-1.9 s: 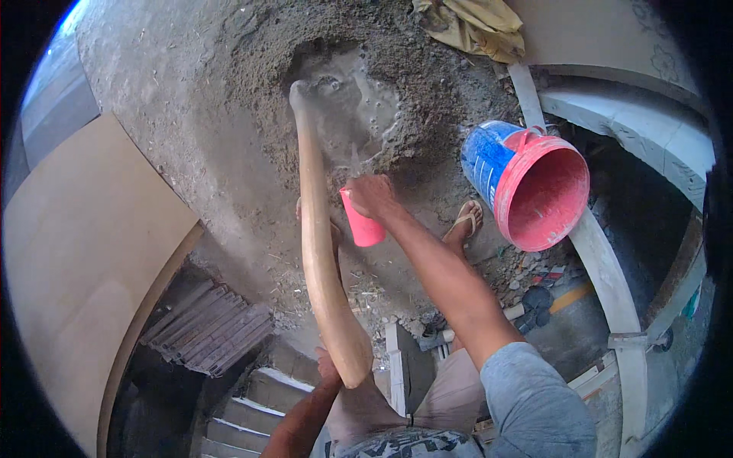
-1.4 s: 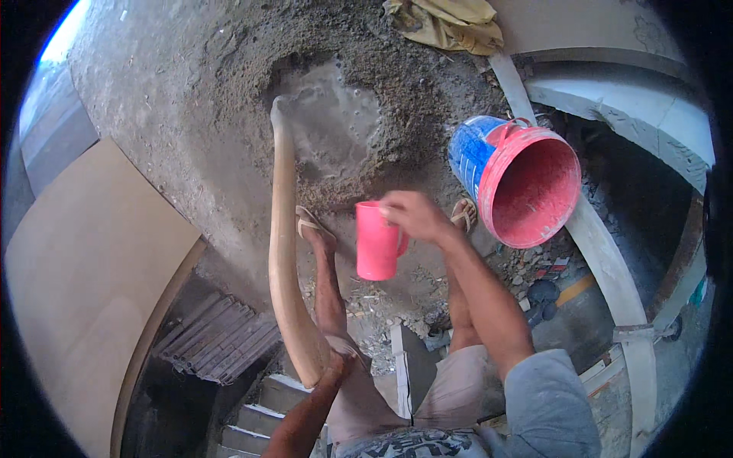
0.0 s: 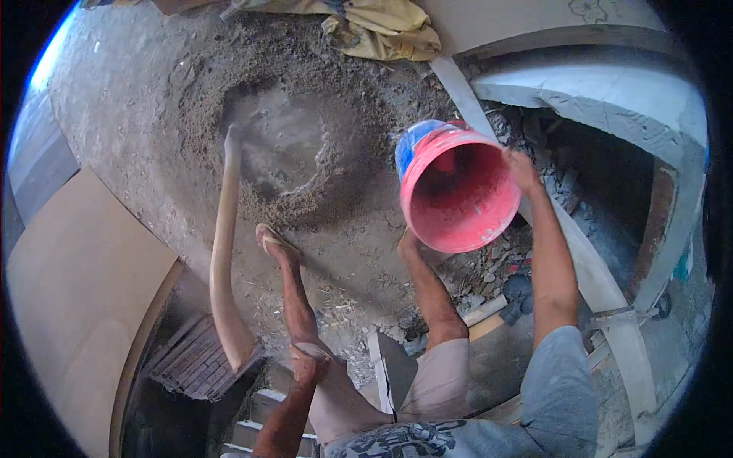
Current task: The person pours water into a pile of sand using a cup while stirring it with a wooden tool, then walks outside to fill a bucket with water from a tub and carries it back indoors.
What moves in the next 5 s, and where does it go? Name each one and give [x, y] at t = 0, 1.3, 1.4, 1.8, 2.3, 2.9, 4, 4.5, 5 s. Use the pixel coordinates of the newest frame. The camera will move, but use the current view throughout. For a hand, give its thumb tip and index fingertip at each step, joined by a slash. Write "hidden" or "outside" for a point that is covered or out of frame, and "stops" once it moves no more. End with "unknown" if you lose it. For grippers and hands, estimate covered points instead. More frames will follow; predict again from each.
pink plastic cup: [446, 163] [205, 102] [162, 102] [91, 122] [44, 110] hidden hidden hidden hidden
red and blue bucket: [456, 185] [209, 25] [164, 37] [98, 83] [52, 87] hidden hidden hidden hidden
left hand: [327, 357]/[288, 343] [167, 325]/[170, 316] [148, 312]/[152, 302] [129, 309]/[138, 307] [71, 237]/[81, 236] unknown

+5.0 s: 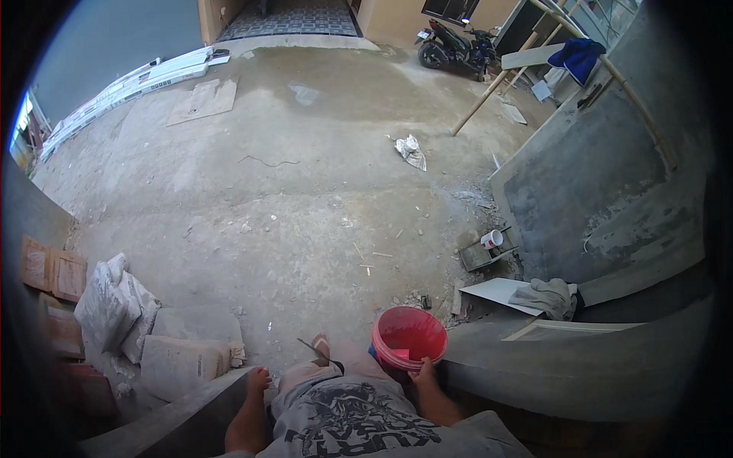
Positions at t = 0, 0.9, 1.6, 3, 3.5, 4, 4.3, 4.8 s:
pink plastic cup: [397, 355] [369, 212] hidden [299, 58] [284, 42] [283, 35] [282, 32] hidden
red and blue bucket: [408, 341] [378, 206] [348, 141] [304, 54] [289, 39] [283, 35] [287, 30] [299, 20]
left hand: [267, 369]/[267, 370] [247, 257]/[249, 263] [256, 122]/[256, 126] [234, 86]/[235, 88] [232, 46]/[230, 48] [232, 45]/[231, 47] [235, 41]/[234, 42] [256, 15]/[255, 17]
right hand: [423, 355]/[421, 358] [393, 215]/[394, 223] [359, 142]/[355, 149] [310, 52]/[311, 56] [295, 37]/[295, 39] [287, 32]/[287, 35] [291, 28]/[290, 31] [303, 17]/[302, 20]

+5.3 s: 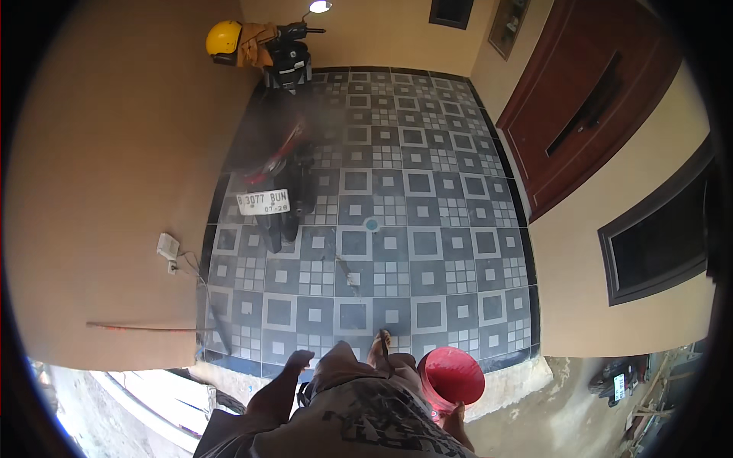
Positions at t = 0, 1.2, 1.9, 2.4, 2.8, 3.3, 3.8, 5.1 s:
pink plastic cup: hidden hidden [439, 98] [403, 70] [378, 52] [346, 40] [314, 46] [267, 77]
red and blue bucket: [450, 380] [473, 174] [442, 93] [404, 64] [375, 49] [342, 39] [312, 45] [268, 75]
left hand: [311, 352]/[308, 353] [352, 178]/[349, 183] [357, 120]/[357, 126] [348, 90]/[345, 94] [347, 85]/[349, 88] [312, 64]/[313, 66] [315, 68]/[315, 71] [280, 74]/[279, 79]
right hand: [459, 395]/[453, 396] [488, 185]/[489, 193] [457, 94]/[461, 102] [419, 63]/[423, 69] [385, 45]/[390, 51] [353, 34]/[356, 37] [324, 40]/[325, 41] [280, 66]/[280, 67]

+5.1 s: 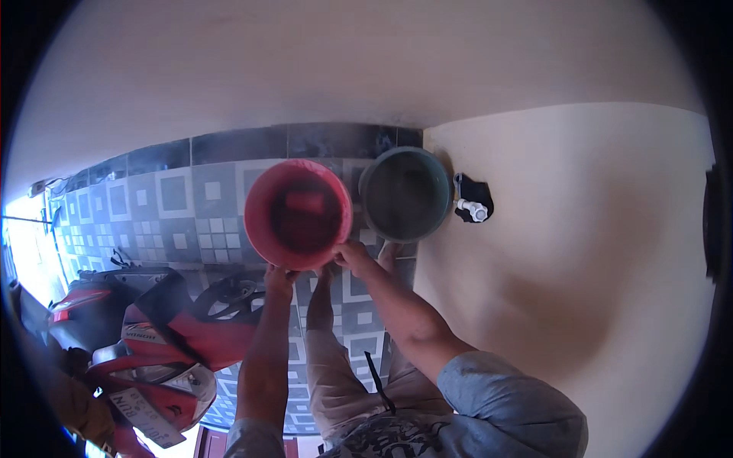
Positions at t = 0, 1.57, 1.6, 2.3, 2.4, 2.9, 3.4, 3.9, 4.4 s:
green plastic tub: [404, 195] [399, 195] [397, 196] [398, 201] [394, 207] [398, 243] [390, 269] [382, 274] [378, 267]
left hand: [286, 259]/[281, 251] [359, 195]/[349, 187] [357, 196]/[348, 191] [354, 207]/[347, 203] [355, 212]/[347, 206] [357, 258]/[348, 255] [333, 272]/[330, 282] [322, 266]/[324, 273] [321, 246]/[323, 252]
right hand: [332, 247]/[333, 245] [435, 204]/[444, 198] [435, 204]/[444, 198] [435, 206]/[442, 204] [433, 212]/[442, 210] [442, 239]/[449, 239] [442, 268]/[450, 265] [442, 281]/[446, 278] [439, 285]/[443, 283]

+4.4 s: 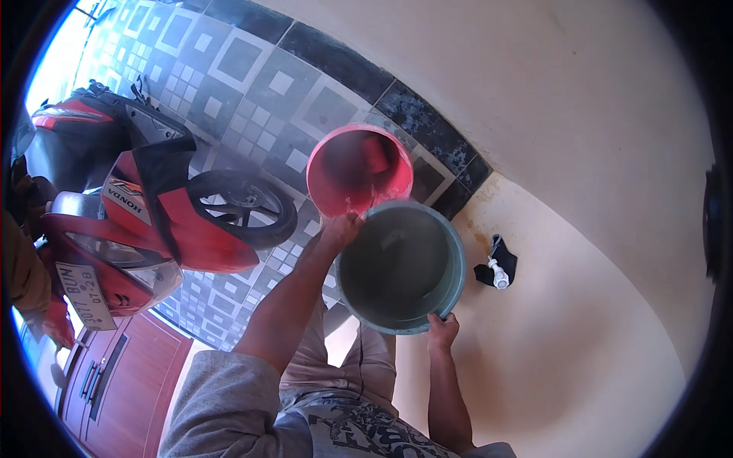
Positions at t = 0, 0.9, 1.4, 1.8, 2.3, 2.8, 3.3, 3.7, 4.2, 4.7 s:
green plastic tub: [400, 267] [398, 264] [393, 260] [392, 256] [386, 249] [381, 243] [391, 238] [407, 259] [445, 240] [454, 183]
left hand: [363, 214]/[357, 218] [364, 206]/[356, 211] [362, 204]/[354, 207] [360, 196]/[358, 186] [346, 208]/[346, 195] [331, 219]/[328, 212] [310, 222]/[320, 229] [313, 209]/[335, 208] [312, 191]/[327, 196] [306, 210]/[322, 205]
right hand: [431, 311]/[435, 311] [427, 310]/[431, 310] [421, 306]/[424, 305] [425, 299]/[425, 300] [420, 285]/[417, 288] [413, 265]/[411, 266] [432, 261]/[429, 264] [454, 293]/[457, 289] [461, 287]/[460, 283] [458, 227]/[457, 223]

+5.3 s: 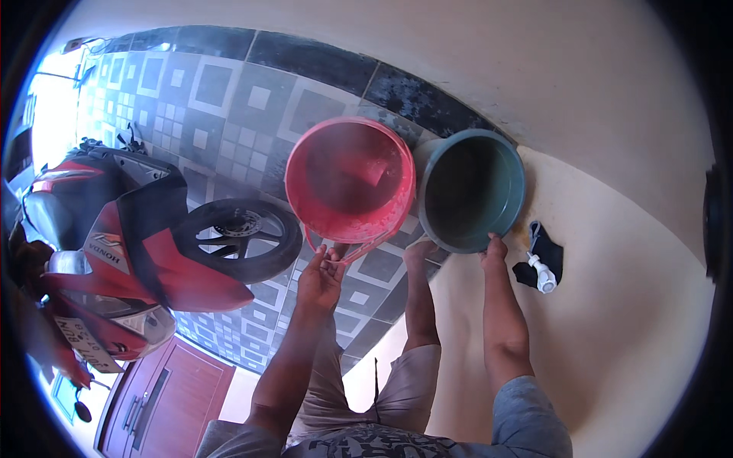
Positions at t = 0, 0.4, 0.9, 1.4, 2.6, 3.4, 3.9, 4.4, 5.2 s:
red and blue bucket: [349, 181] [327, 190] [330, 198] [347, 253] [186, 322] [102, 262] [78, 241] [62, 219] [43, 175]
left hand: [318, 248]/[323, 247] [321, 253]/[326, 249] [300, 390]/[292, 384] [346, 420]/[344, 417] [198, 399]/[200, 398] [129, 351]/[131, 350] [105, 316]/[105, 313] [59, 274]/[60, 273] [45, 229]/[49, 229]
right hand: [487, 226]/[487, 228] [369, 245]/[362, 230] [359, 229]/[364, 219] [371, 285]/[377, 272] [172, 333]/[172, 342] [90, 269]/[88, 274] [66, 244]/[64, 249] [56, 221]/[53, 224] [38, 174]/[36, 177]

